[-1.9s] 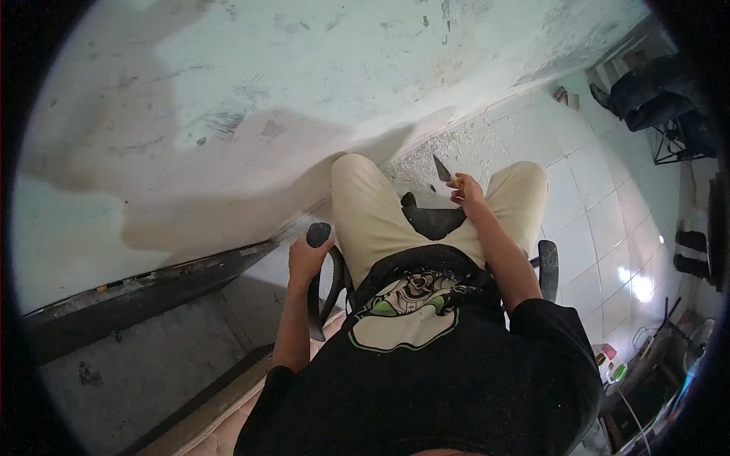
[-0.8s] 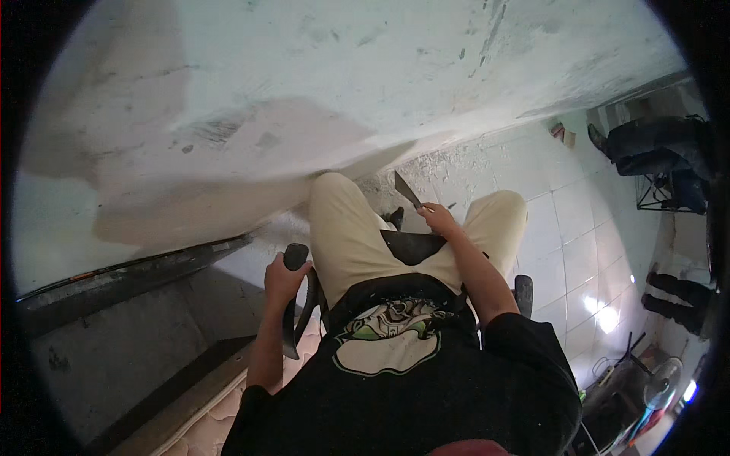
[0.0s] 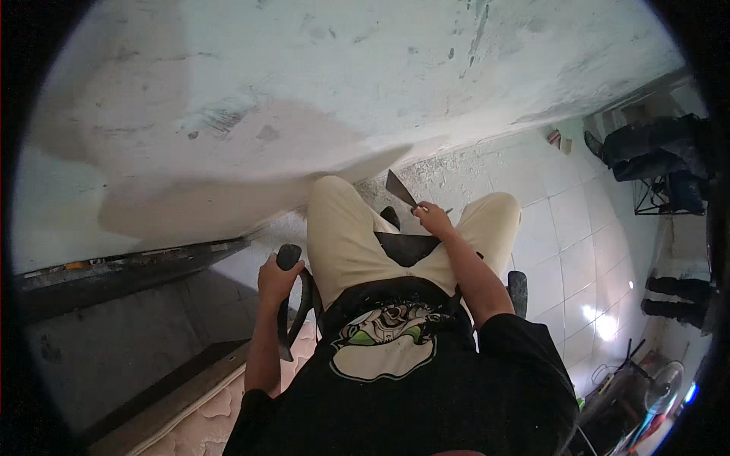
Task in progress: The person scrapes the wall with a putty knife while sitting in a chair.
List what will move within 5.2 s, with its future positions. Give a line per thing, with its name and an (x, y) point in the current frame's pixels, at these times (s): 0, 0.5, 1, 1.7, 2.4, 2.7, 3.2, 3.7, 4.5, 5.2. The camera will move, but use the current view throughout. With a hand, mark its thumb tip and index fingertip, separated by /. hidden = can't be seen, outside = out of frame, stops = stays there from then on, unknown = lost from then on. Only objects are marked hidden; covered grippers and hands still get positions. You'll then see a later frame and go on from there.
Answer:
putty knife with wooden handle: (406, 196) (415, 182) (420, 145) (424, 148) (405, 149) (431, 160) (422, 169) (414, 144) stops
right hand: (414, 211)/(416, 207) (419, 196)/(420, 194) (429, 152)/(436, 152) (429, 156)/(437, 159) (418, 155)/(427, 158) (442, 180)/(440, 170) (445, 184)/(435, 172) (436, 155)/(434, 147) (436, 158)/(436, 151) (431, 154)/(433, 148)

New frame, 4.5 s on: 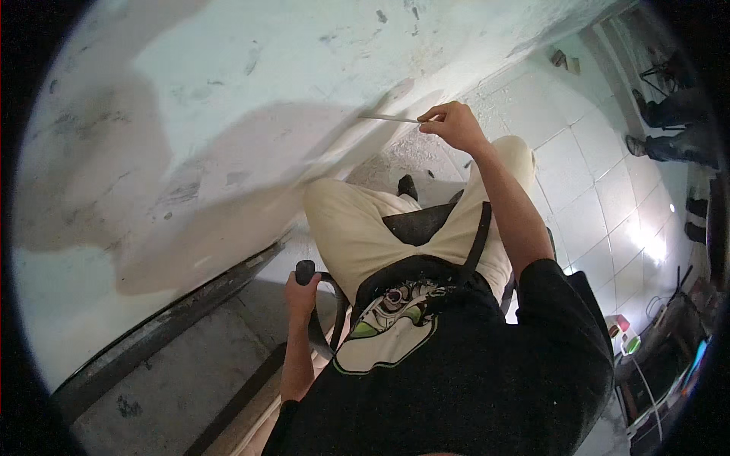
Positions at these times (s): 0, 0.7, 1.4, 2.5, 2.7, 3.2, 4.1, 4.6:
putty knife with wooden handle: (404, 120) (399, 121) (402, 120) (395, 124) (404, 118) (405, 115) (389, 118) (382, 120)
right hand: (427, 126)/(426, 117) (421, 122)/(422, 113) (423, 123)/(427, 117) (416, 129)/(420, 122) (429, 131)/(427, 121) (422, 126)/(420, 118) (414, 125)/(413, 118) (406, 121)/(406, 113)

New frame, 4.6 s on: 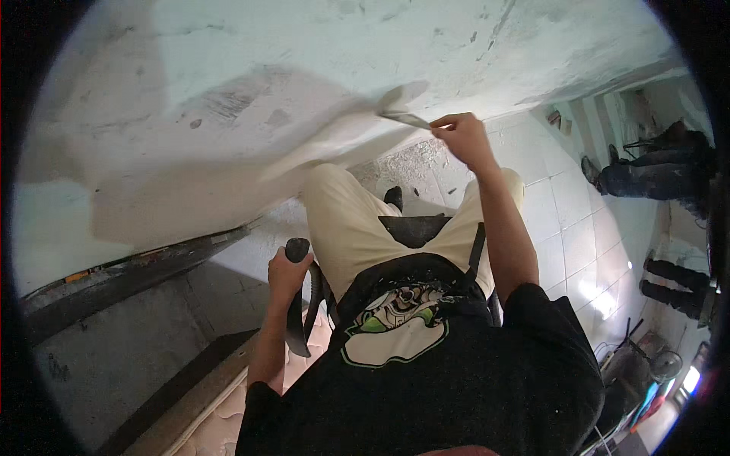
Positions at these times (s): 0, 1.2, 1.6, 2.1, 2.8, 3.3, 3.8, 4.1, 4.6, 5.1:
putty knife with wooden handle: (416, 122) (420, 172) (405, 125) (390, 142) (391, 153) (436, 119) (439, 123) (434, 124) (387, 137) (441, 153)
right hand: (439, 130)/(438, 124) (431, 182)/(428, 177) (424, 139)/(422, 134) (401, 151)/(399, 148) (399, 161)/(399, 159) (457, 141)/(452, 130) (456, 132)/(454, 124) (448, 131)/(448, 125) (406, 141)/(408, 134) (454, 165)/(451, 166)

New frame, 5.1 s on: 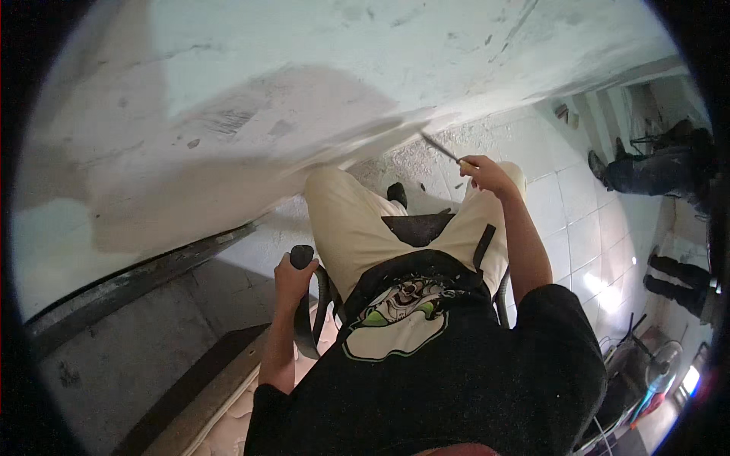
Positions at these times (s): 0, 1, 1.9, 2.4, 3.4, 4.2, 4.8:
putty knife with wooden handle: (447, 153) (414, 166) (429, 132) (433, 130) (430, 132) (434, 145) (425, 190)
right hand: (461, 166)/(458, 165) (416, 184)/(413, 193) (440, 135)/(448, 140) (448, 133)/(456, 139) (440, 132)/(451, 137) (442, 148)/(443, 159) (437, 205)/(432, 194)

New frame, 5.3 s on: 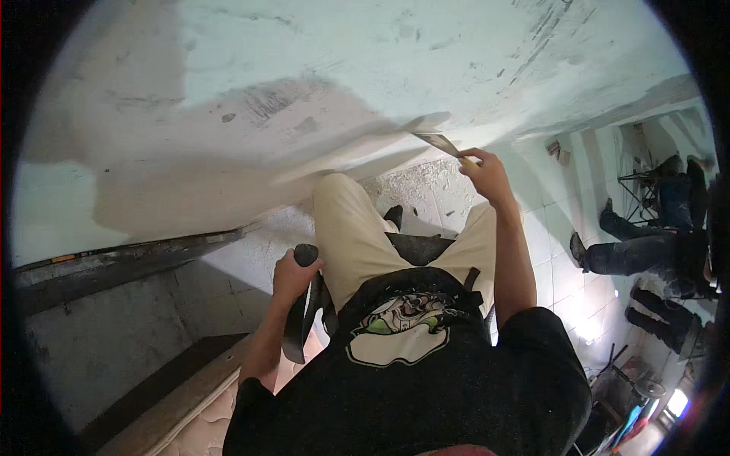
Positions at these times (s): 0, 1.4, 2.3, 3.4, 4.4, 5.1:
putty knife with wooden handle: (447, 146) (439, 138) (417, 201) (365, 209) (346, 158) (363, 147)
left hand: (321, 263)/(301, 260) (318, 260)/(300, 257) (243, 190)/(207, 196) (235, 157)/(191, 158) (304, 253)/(302, 258) (308, 256)/(301, 259)
right hand: (461, 166)/(459, 156) (451, 154)/(451, 147) (428, 222)/(427, 207) (385, 227)/(385, 222) (376, 173)/(373, 162) (387, 165)/(388, 153)

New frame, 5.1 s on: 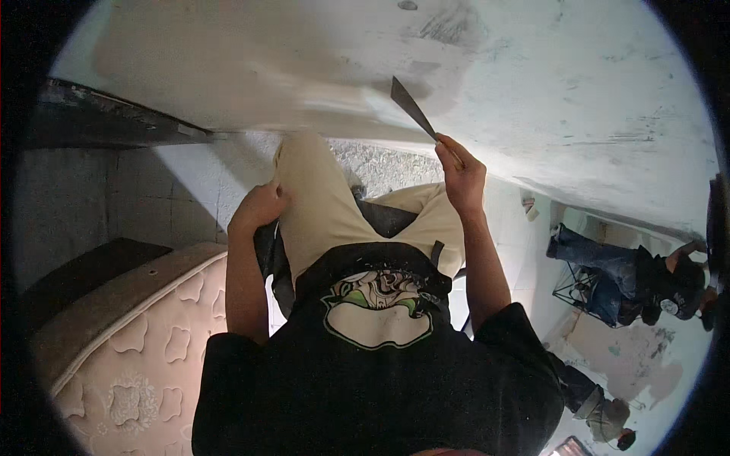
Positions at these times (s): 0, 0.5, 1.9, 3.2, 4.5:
putty knife with wooden handle: (421, 119) (408, 127) (409, 123) (416, 122) (411, 118)

